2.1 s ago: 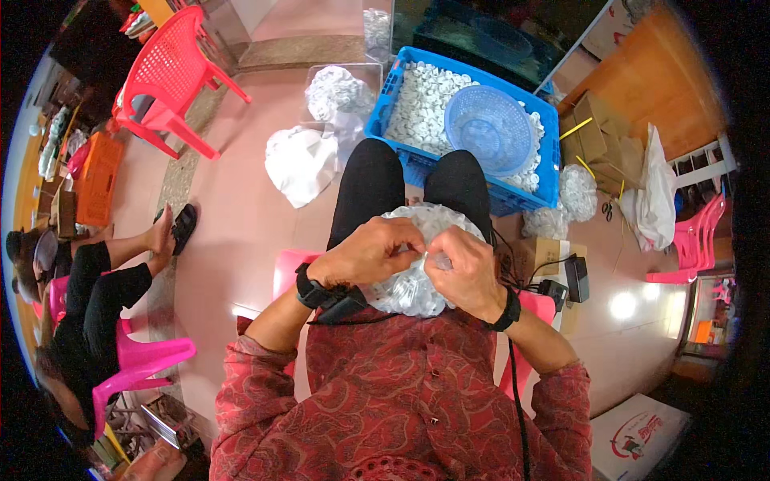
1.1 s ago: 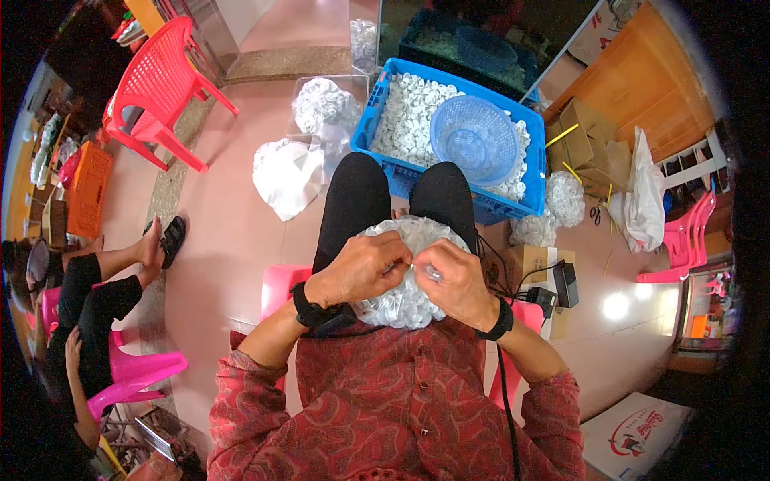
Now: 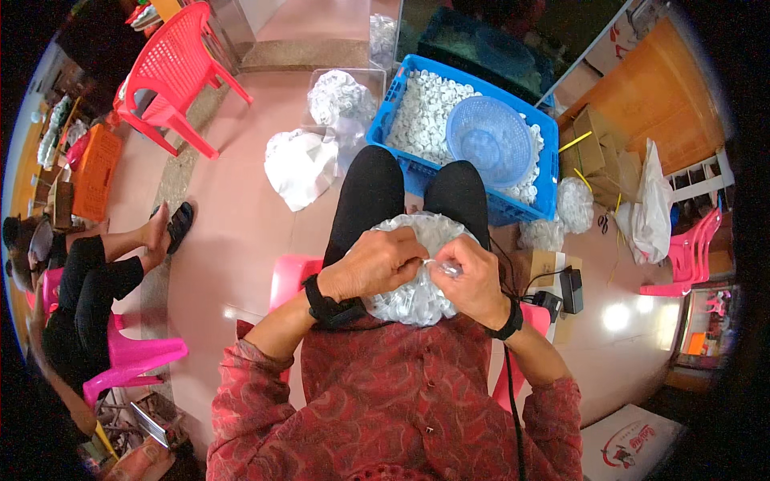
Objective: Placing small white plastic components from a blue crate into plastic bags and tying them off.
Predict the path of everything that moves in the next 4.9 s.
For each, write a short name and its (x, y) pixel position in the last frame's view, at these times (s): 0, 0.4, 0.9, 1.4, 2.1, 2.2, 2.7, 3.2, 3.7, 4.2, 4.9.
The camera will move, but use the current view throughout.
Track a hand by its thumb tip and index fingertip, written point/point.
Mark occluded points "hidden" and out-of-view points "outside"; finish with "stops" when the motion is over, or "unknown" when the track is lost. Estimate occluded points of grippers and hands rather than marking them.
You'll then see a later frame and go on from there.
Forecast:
left hand: (414, 265)/(422, 256) (411, 264)/(419, 258) (411, 264)/(418, 257) (416, 276)/(431, 269) (400, 240)/(412, 231) (396, 234)/(406, 225) (395, 233)/(400, 225) (403, 248)/(410, 240) (424, 285)/(429, 261) (417, 288)/(426, 264) (409, 281)/(413, 263)
right hand: (435, 266)/(444, 262) (435, 278)/(446, 275) (440, 294)/(447, 294) (442, 287)/(449, 281) (456, 286)/(447, 254) (448, 286)/(435, 256) (434, 283)/(422, 259) (442, 280)/(430, 246) (481, 271)/(478, 248) (526, 228)/(525, 214) (482, 267)/(476, 253)

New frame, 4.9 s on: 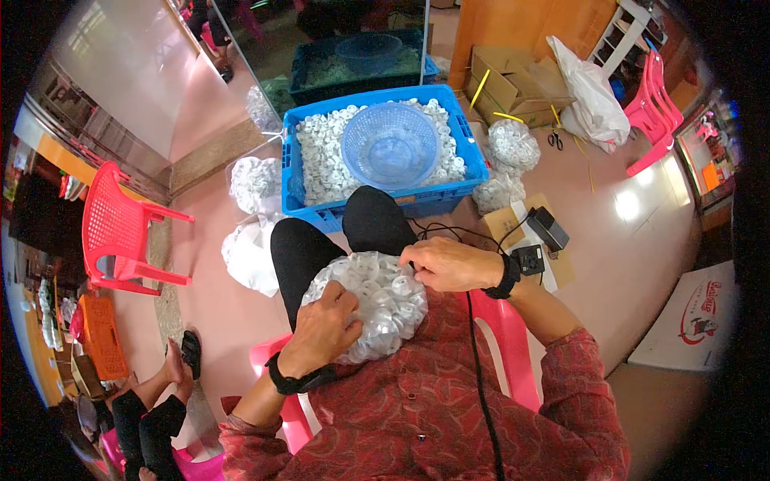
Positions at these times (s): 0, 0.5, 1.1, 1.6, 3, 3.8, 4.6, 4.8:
clear bag filled with white components: (371, 303) (368, 302) (363, 305) (353, 308) (226, 192) (248, 175) (241, 176) (239, 179)
left hand: (358, 322)/(353, 305) (357, 315)/(350, 298) (362, 320)/(360, 304) (361, 319)/(362, 304) (206, 197)/(204, 199) (230, 172)/(229, 175) (229, 192)/(230, 193) (247, 223)/(247, 224)
right hand: (420, 275)/(409, 265) (429, 269)/(418, 259) (426, 275)/(420, 265) (430, 267)/(417, 258) (360, 262)/(363, 262) (359, 256)/(356, 254) (363, 255)/(362, 259) (358, 255)/(356, 255)

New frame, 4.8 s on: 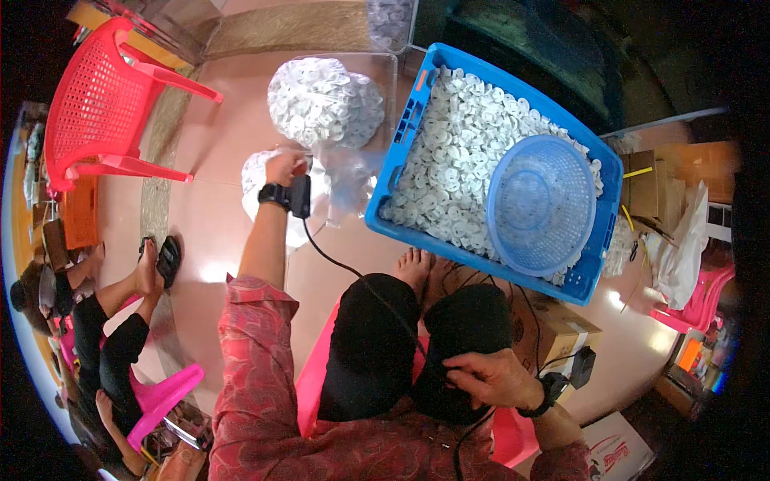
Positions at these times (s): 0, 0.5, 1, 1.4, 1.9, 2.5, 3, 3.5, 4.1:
bundle of empty plastic bags: (310, 192) (322, 185) (292, 173) (273, 346) (388, 364) (385, 337) (369, 324) (366, 342) (357, 307)
single clear plastic bag: hidden hidden hidden hidden hidden (548, 373) (537, 368) (543, 384) (484, 398)
left hand: (301, 154)/(300, 155) (326, 170)/(325, 171) (252, 203)/(256, 191) (309, 426)/(313, 397) (386, 425)/(401, 399) (398, 361)/(389, 323) (284, 325)/(285, 322) (422, 401)/(439, 379) (366, 361)/(394, 329)
right hand: (453, 380)/(447, 364) (458, 375)/(452, 362) (450, 376)/(446, 360) (397, 417)/(445, 345) (478, 398)/(480, 398) (522, 399)/(531, 392) (529, 395)/(535, 385) (550, 405)/(550, 394) (548, 410)/(558, 406)

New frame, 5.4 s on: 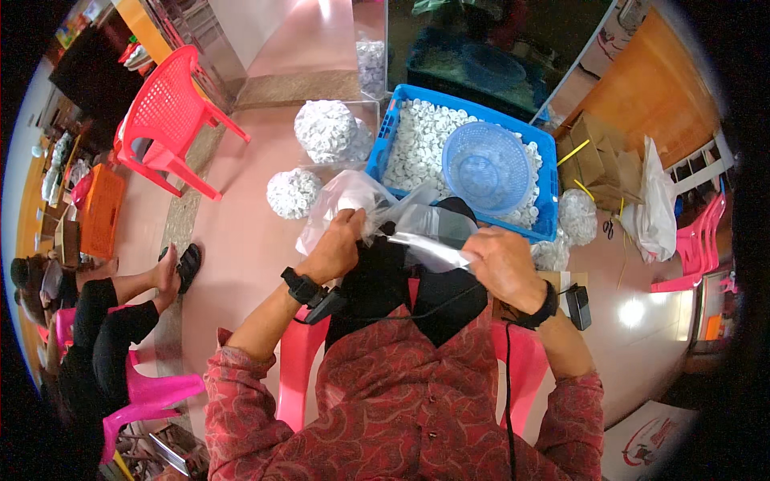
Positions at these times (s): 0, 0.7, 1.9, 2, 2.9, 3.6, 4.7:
bundle of empty plastic bags: (343, 207) (277, 169) (317, 129) (327, 124) (320, 125) stops
single clear plastic bag: (431, 236) (479, 239) (453, 229) (459, 228) (440, 225) (382, 208) (405, 229)
left hand: (348, 240)/(362, 208) (252, 175)/(256, 165) (305, 148)/(309, 149) (310, 144)/(313, 146) (379, 190)/(393, 207) (387, 210)/(381, 206) (410, 233)/(414, 218)
right hand: (468, 255)/(471, 257) (502, 255)/(506, 254) (479, 264)/(478, 257) (485, 262)/(486, 254) (444, 267)/(438, 258) (433, 256)/(438, 247) (406, 251)/(410, 249)

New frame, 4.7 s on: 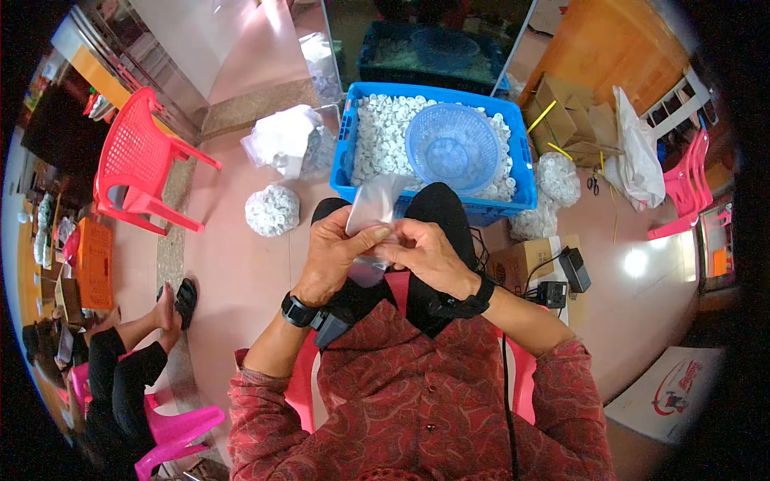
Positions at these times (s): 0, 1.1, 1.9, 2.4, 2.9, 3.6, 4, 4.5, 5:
single clear plastic bag: (374, 226) (394, 242) (336, 228) (357, 262) (407, 233) (344, 210) (317, 182) (247, 142) (264, 113)
left hand: (379, 229)/(381, 213) (402, 242)/(405, 244) (252, 195)/(260, 197) (324, 199)/(325, 186) (328, 230)/(346, 220) (262, 219)/(264, 208) (243, 204)/(245, 190) (211, 149)/(197, 139) (267, 156)/(261, 147)
right hand: (379, 247)/(384, 245) (402, 235)/(409, 240) (431, 247)/(435, 238) (388, 248)/(387, 217) (484, 177)/(471, 157) (420, 192)/(415, 169) (445, 262)/(437, 246) (481, 265)/(471, 253) (479, 284)/(471, 280)

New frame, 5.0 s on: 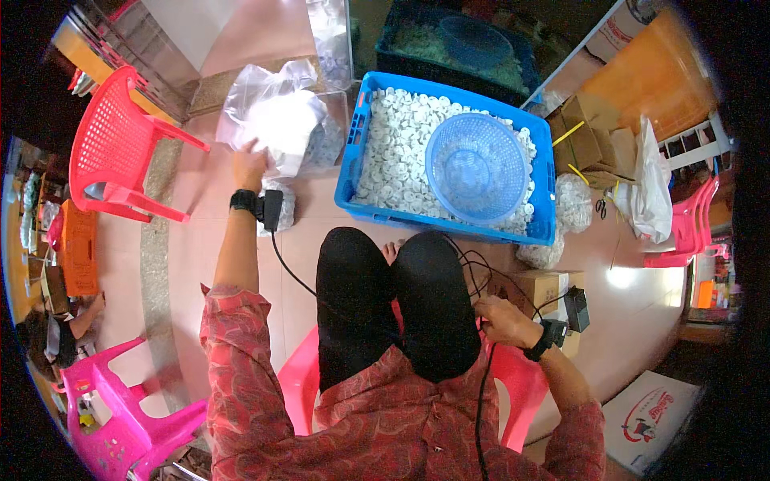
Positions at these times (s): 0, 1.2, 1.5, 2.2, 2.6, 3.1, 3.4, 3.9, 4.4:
single clear plastic bag: (262, 102) (286, 129) (279, 130) (266, 167) (276, 202) (285, 203) stops
left hand: (263, 150)/(257, 138) (266, 170)/(267, 165) (261, 169)/(262, 163) (253, 202)/(251, 192) (272, 243)/(272, 244) (290, 248)/(287, 248) (286, 246)/(288, 241) (280, 237)/(282, 230) (278, 223)/(275, 221)
right hand: (487, 322)/(478, 315) (493, 340)/(486, 335) (489, 339)/(481, 334) (491, 343)/(490, 336) (493, 341)/(490, 335) (497, 345)/(483, 332) (499, 343)/(486, 324) (501, 342)/(491, 322) (499, 329)/(493, 315)

